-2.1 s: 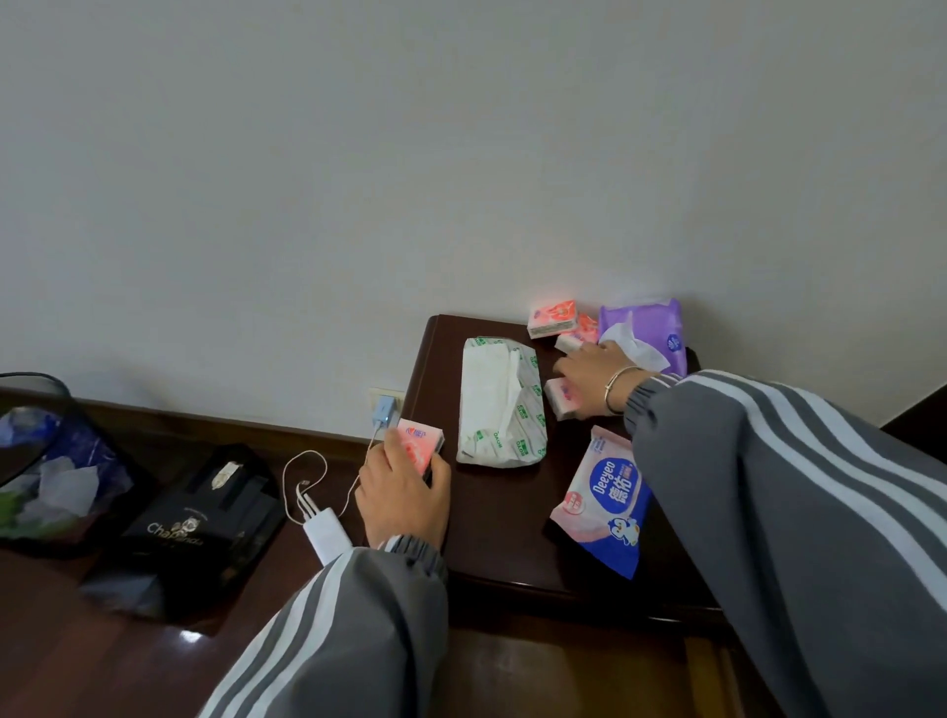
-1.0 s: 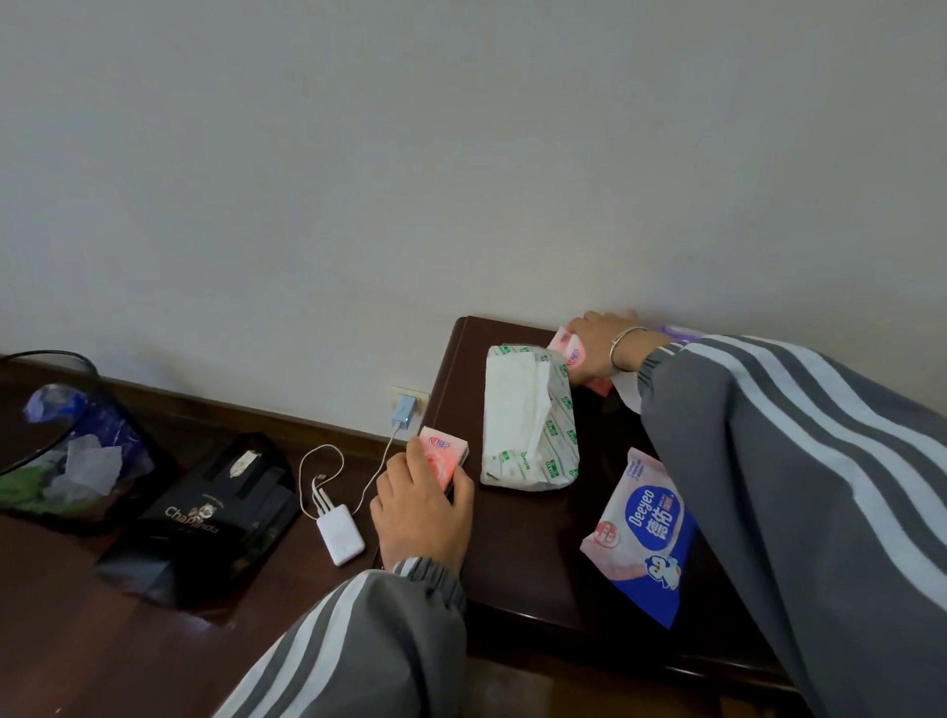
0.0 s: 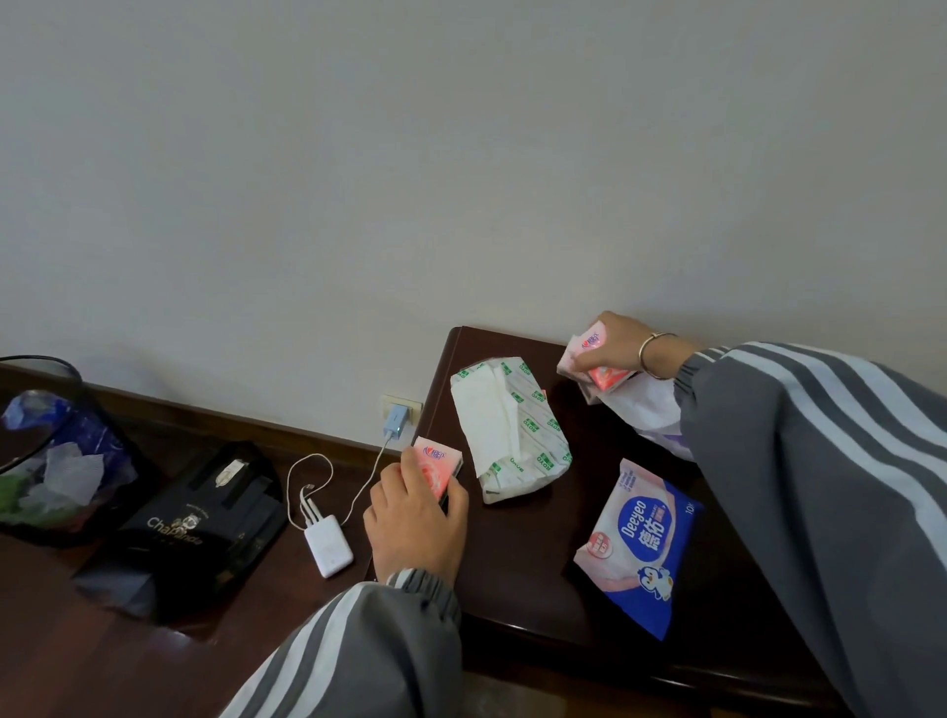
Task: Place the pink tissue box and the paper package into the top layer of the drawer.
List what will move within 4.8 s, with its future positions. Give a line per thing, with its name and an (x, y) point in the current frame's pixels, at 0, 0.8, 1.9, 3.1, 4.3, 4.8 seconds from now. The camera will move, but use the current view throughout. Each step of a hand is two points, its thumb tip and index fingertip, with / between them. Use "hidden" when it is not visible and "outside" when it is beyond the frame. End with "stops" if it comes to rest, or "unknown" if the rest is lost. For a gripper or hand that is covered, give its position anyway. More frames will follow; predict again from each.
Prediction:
pink pocket tissue pack: (435, 466) (434, 465) (411, 492) outside outside outside
bunch of pink pocket tissue packs: (595, 360) (590, 368) (762, 480) outside outside outside
left hand: (452, 483)/(409, 455) (452, 481)/(408, 455) (440, 512)/(388, 476) outside outside outside
right hand: (569, 365)/(589, 353) (566, 383)/(600, 341) (700, 484)/(779, 451) outside outside outside

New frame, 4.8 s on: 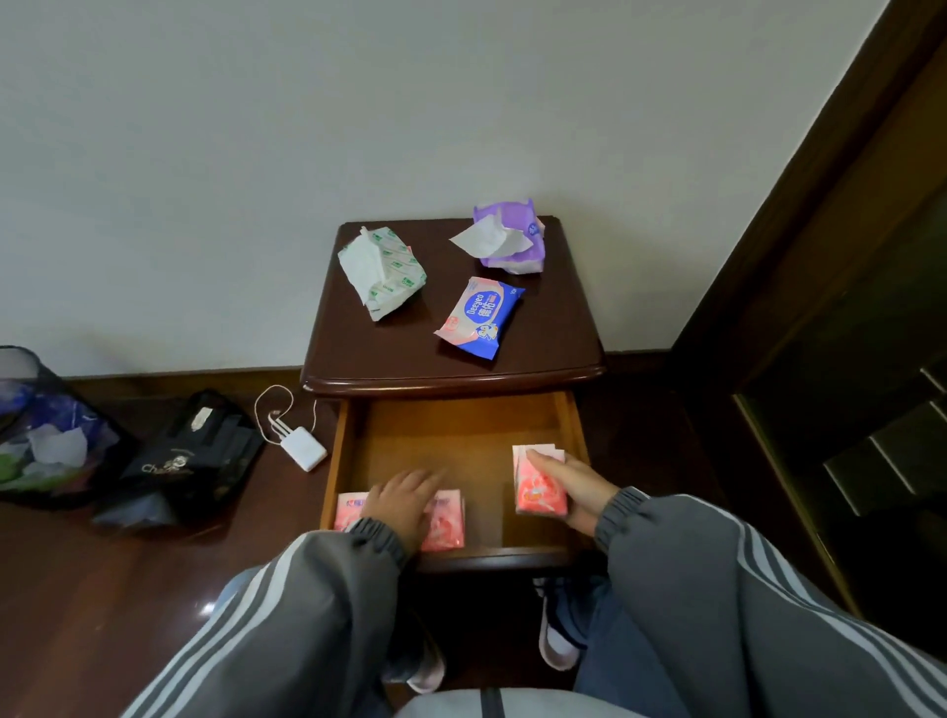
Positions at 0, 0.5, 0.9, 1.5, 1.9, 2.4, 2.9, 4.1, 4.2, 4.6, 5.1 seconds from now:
bunch of pink pocket tissue packs: (539, 480) (492, 513) (488, 519) (487, 527) stops
purple tissue package: (507, 238) (507, 238) (507, 238) (507, 238) (507, 238) (506, 240) (374, 181) (496, 453) (533, 457) (551, 486) (531, 498)
blue and pink wet wipes pack: (481, 315) (481, 315) (481, 315) (481, 315) (481, 315) (481, 315) (481, 315) (602, 374) (625, 384) (630, 424) (526, 456)
left hand: (427, 505)/(443, 462) (346, 509)/(327, 470) (349, 507)/(328, 469) (353, 390)/(332, 361) (446, 292)/(433, 249) (499, 259)/(510, 246) (350, 217)/(351, 208) (464, 517)/(475, 498) (509, 499)/(519, 482) (559, 505)/(549, 501) (457, 490)/(465, 471)
right hand: (522, 455)/(527, 459) (465, 495)/(492, 493) (472, 512)/(490, 502) (511, 358)/(521, 333) (516, 334)/(542, 305) (518, 332)/(542, 305) (522, 332)/(542, 306) (613, 395)/(611, 364) (640, 407)/(638, 377) (646, 444)/(642, 411) (542, 480)/(521, 443)

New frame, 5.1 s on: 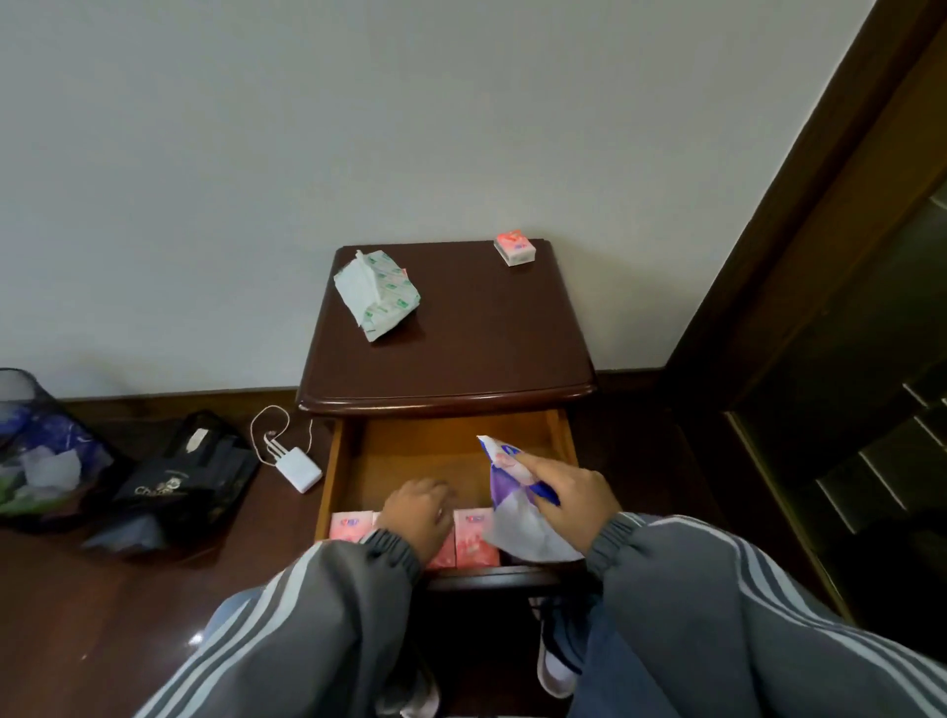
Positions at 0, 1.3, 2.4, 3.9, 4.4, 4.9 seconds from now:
stacked pair of pink tissue packs: (515, 247) (515, 247) (515, 247) (503, 241) (506, 302) (559, 378)
purple tissue package: (521, 511) (528, 504) (534, 488) stops
blue and pink wet wipes pack: (516, 469) (452, 461) (457, 468) stops
white and green tissue package: (376, 293) (376, 293) (376, 293) (376, 293) (382, 299) (428, 427)
left hand: (449, 504)/(457, 486) (460, 484)/(456, 452) (402, 345)/(388, 310) (405, 325)/(394, 292) (389, 325)/(386, 328) (418, 474)/(422, 466)
right hand: (531, 492)/(511, 456) (504, 510)/(498, 457) (530, 366)/(520, 363) (496, 257)/(517, 240) (510, 321)/(520, 293) (541, 382)/(557, 365)

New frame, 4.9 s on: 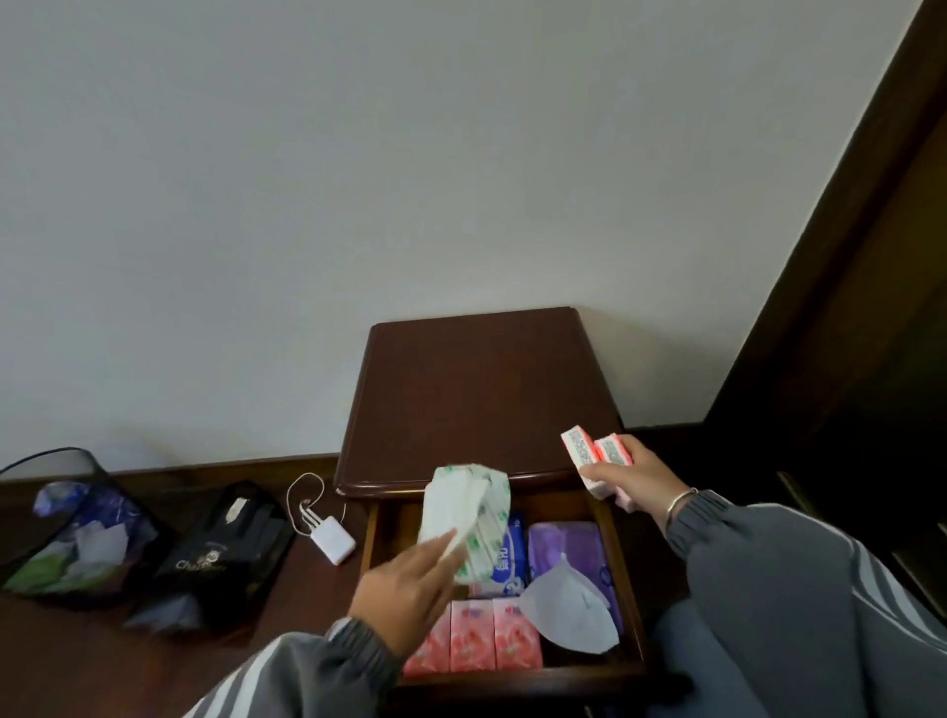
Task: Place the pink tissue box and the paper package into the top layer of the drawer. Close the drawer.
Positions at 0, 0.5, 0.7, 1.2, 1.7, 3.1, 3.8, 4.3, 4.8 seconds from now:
stacked pair of pink tissue packs: (599, 463) (684, 501) (665, 501) (625, 507) (432, 563) (419, 569) (401, 543) stops
white and green tissue package: (466, 518) (544, 541) (524, 566) (508, 532) (507, 519) stops
upper wooden drawer: (496, 588) (496, 588) (496, 588) (496, 588) (496, 588) (496, 588) (496, 588) (497, 583) (495, 537)
left hand: (458, 576)/(461, 564) (552, 593)/(548, 583) (529, 602)/(525, 580) (541, 572)/(523, 529) (357, 590)/(353, 568) (359, 605)/(363, 569) outside/(354, 596) (377, 716)/(332, 576) (385, 611)/(353, 509)
right hand: (580, 468)/(595, 447) (660, 502)/(680, 475) (644, 503)/(661, 475) (605, 513)/(621, 487) (415, 591)/(438, 551) (399, 558)/(415, 561) (608, 713)/(591, 573) (623, 707)/(610, 541) (604, 591)/(596, 476)

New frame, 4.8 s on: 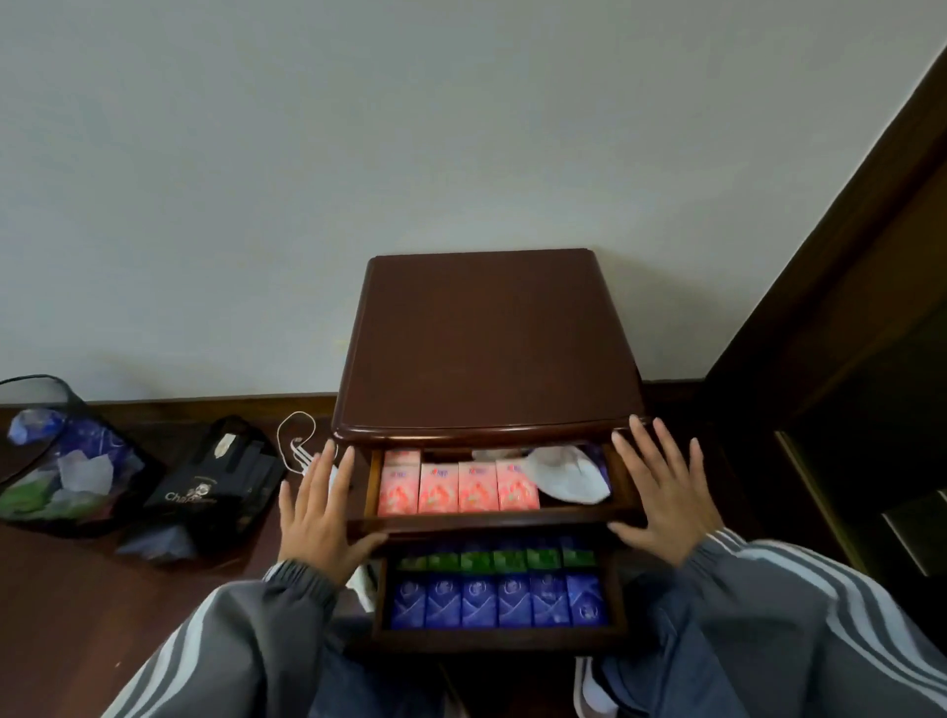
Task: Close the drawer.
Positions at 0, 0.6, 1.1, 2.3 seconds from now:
upper wooden drawer: (496, 486) (494, 448) hidden hidden
lower wooden drawer with green and blue packs: (499, 592) (499, 592) (501, 604) (497, 454)
left hand: (385, 558)/(352, 455) (396, 454)/(379, 398) (411, 626)/(409, 655) (384, 475)/(415, 479)
right hand: (612, 546)/(612, 432) (584, 448)/(599, 383) (571, 608)/(559, 625) (610, 468)/(569, 482)

